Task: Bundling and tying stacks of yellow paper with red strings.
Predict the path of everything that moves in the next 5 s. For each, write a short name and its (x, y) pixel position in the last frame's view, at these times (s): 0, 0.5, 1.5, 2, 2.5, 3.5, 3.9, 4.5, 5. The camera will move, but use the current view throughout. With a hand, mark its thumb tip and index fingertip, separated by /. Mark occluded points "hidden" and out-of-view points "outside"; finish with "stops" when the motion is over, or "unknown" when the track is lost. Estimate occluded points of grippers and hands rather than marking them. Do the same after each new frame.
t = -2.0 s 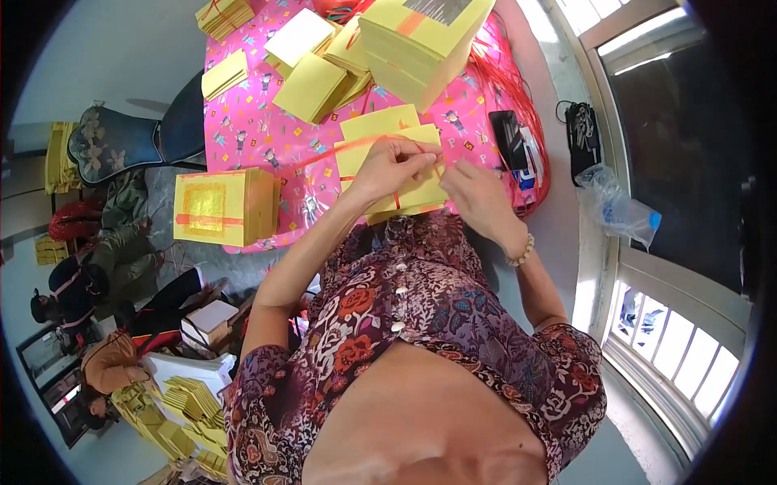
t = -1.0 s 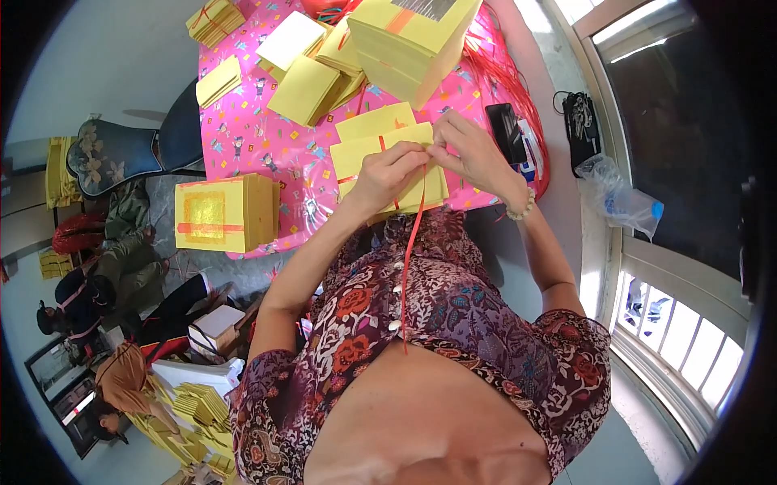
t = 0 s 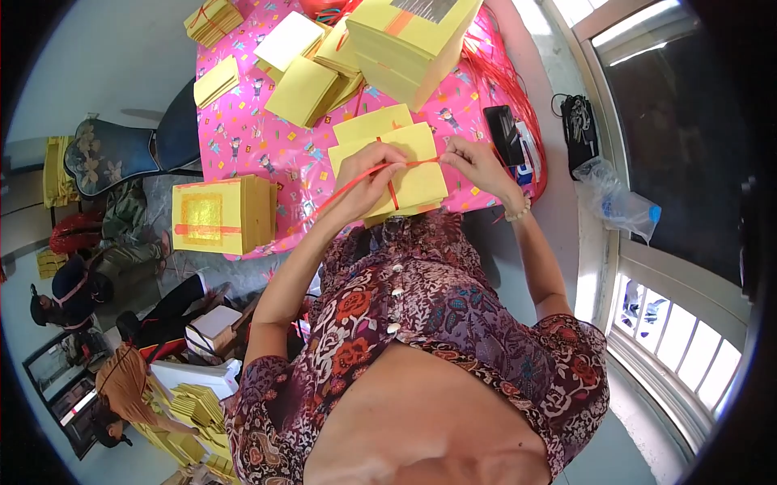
yellow paper bundle tied with red string: (388, 172) (389, 174) (387, 174) (388, 175) (385, 176) (392, 175) (387, 173) (370, 182) (378, 185)
red string: (413, 164) (419, 158) (438, 159) (446, 166) (431, 157) (414, 170) (401, 174) (372, 184) (377, 183)
left hand: (402, 167)/(400, 166) (414, 151)/(412, 153) (430, 159)/(426, 155) (434, 174)/(433, 168) (428, 160)/(428, 151) (369, 190)/(318, 162) (370, 188)/(343, 163) (348, 202)/(308, 191) (347, 202)/(318, 199)
right hand: (444, 159)/(454, 161) (444, 161)/(455, 159) (447, 176)/(454, 168) (448, 166)/(441, 151) (434, 161)/(429, 151) (451, 160)/(449, 160) (443, 176)/(443, 175) (382, 142)/(384, 137) (344, 159)/(331, 149)

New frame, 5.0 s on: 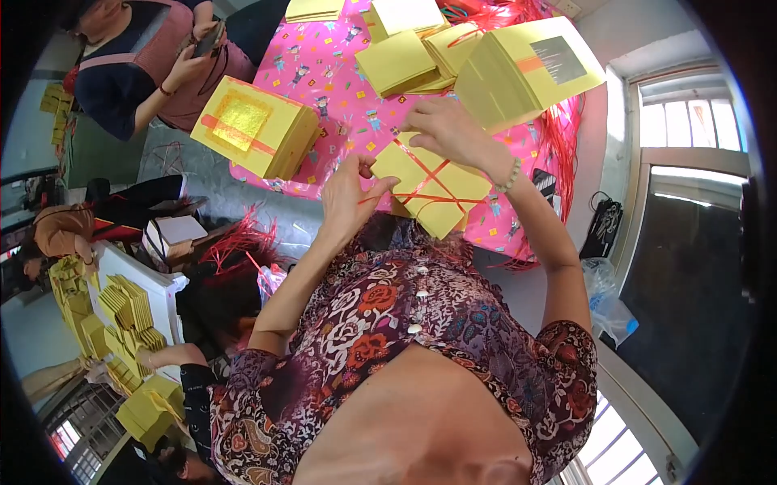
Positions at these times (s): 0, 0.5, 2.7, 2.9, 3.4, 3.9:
yellow paper bundle tied with red string: (431, 182) (433, 181) (430, 172) (437, 166) (433, 176) (439, 174)
red string: (431, 179) (433, 179) (430, 173) (437, 161) (433, 175) (439, 174)
left hand: (394, 182)/(367, 163) (400, 180)/(374, 159) (394, 163)/(394, 134) (394, 132)/(401, 119) (405, 146)/(392, 140) (421, 135)/(401, 120)
right hand: (415, 142)/(408, 127) (415, 145)/(412, 129) (465, 209)/(478, 175) (470, 199)/(480, 171) (488, 165)/(470, 172) (486, 153)/(490, 141)

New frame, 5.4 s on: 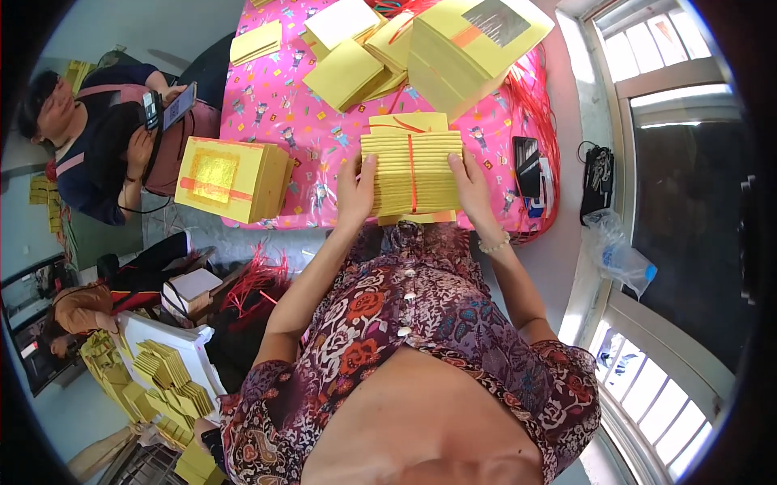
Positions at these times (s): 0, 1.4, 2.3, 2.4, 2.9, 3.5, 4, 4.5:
yellow paper bundle tied with red string: (413, 173) (412, 172) (410, 173) (410, 172) (410, 170) (410, 157) (405, 168) (406, 169)
red string: (413, 173) (412, 172) (410, 173) (410, 172) (410, 170) (411, 158) (406, 168) (407, 169)
left hand: (372, 158)/(367, 151) (370, 148)/(361, 143) (366, 169)/(361, 157) (375, 171)/(361, 153) (344, 149)/(369, 160) (341, 132)/(360, 131) (369, 169)/(347, 140) (369, 154)/(364, 143)
right hand: (451, 155)/(449, 140) (453, 147)/(451, 141) (459, 162)/(453, 152) (458, 163)/(453, 154) (465, 151)/(444, 152) (471, 136)/(450, 133) (459, 178)/(454, 156) (452, 158)/(451, 141)

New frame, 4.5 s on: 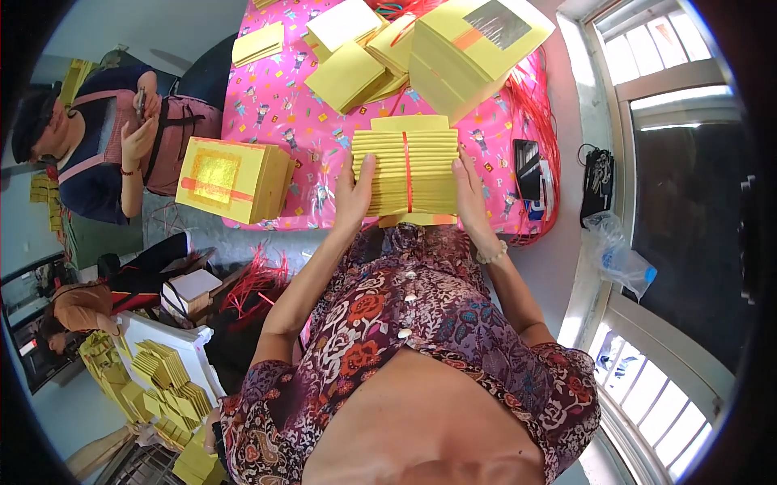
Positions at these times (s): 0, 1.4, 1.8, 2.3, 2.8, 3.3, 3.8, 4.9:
left hand: (370, 156)/(365, 145) (378, 135)/(373, 128) (380, 135)/(379, 133) (377, 134)/(376, 131) (368, 149)/(363, 138) (361, 160)/(364, 149) (362, 191)/(354, 156) (386, 179)/(362, 150)
right hand: (453, 160)/(452, 143) (449, 131)/(446, 135) (451, 132)/(447, 136) (451, 132)/(446, 131) (453, 150)/(448, 137) (459, 157)/(453, 146) (473, 167)/(458, 156) (455, 153)/(457, 132)

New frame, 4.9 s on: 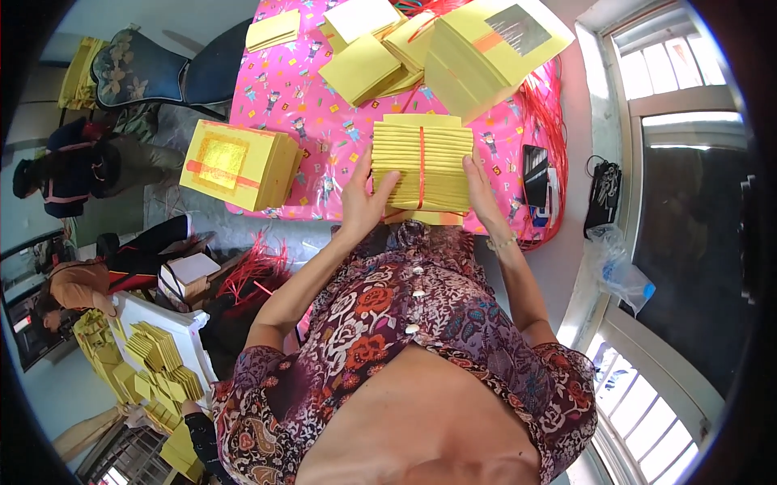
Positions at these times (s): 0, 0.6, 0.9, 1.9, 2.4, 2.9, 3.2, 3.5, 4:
yellow paper bundle tied with red string: (422, 166) (410, 167) (352, 152) (324, 130) (309, 126) stops
red string: (422, 166) (412, 166) (356, 162) (324, 115) (309, 117) stops
yellow paper sheets with silver foil: (422, 120) (422, 120) (422, 120) (422, 120) (419, 165) (410, 158) (407, 157) (404, 155) (399, 154)
left hand: (396, 176)/(374, 145) (396, 206)/(374, 140) (358, 179)/(336, 151) (319, 150)/(332, 158) (405, 220)/(405, 204) (400, 197)/(392, 199) (396, 191)/(385, 198) (393, 192)/(381, 199) (387, 193)/(377, 200)
right hand: (467, 155)/(469, 135) (453, 201)/(469, 145) (398, 133)/(401, 91) (444, 196)/(444, 180) (440, 219)/(442, 208) (431, 200)/(435, 199) (426, 195)/(434, 198) (422, 194)/(430, 196) (417, 192)/(428, 198)

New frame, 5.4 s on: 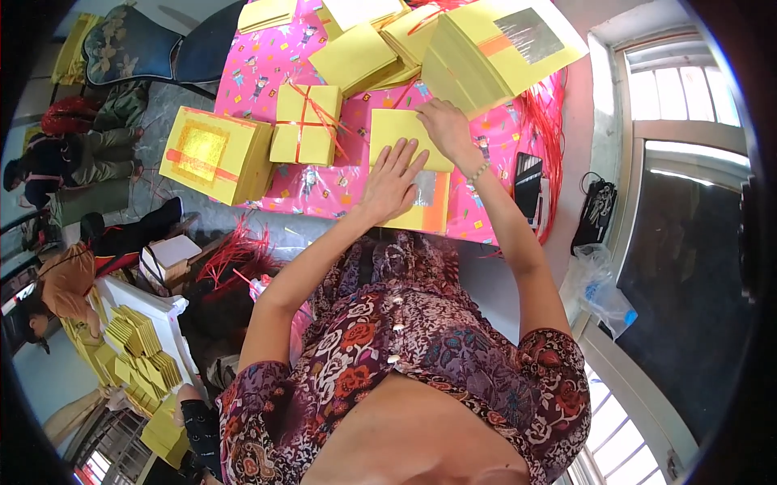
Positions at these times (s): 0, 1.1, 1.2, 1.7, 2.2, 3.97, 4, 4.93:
yellow paper bundle tied with red string: (306, 124) (306, 124) (306, 124) (306, 124) (306, 124) (307, 121) (307, 118) (302, 102)
red string: (306, 113) (306, 113) (306, 113) (306, 113) (306, 113) (305, 111) (305, 108) (299, 93)
yellow paper sheets with silver foil: (412, 139) (414, 142) (411, 142) (412, 139) (412, 132) (333, 187) (334, 187) (347, 182)
left hand: (414, 186)/(426, 151) (416, 193)/(424, 151) (415, 192)/(423, 151) (410, 190)/(415, 151) (387, 146)/(370, 136) (319, 201)/(314, 197) (321, 201)/(314, 197) (311, 113)/(325, 109)
right hand: (420, 117)/(420, 111) (430, 169)/(436, 166) (429, 169)/(435, 166) (426, 171)/(432, 160) (429, 166)/(429, 152) (324, 126)/(336, 95) (326, 121)/(335, 92) (437, 172)/(440, 149)

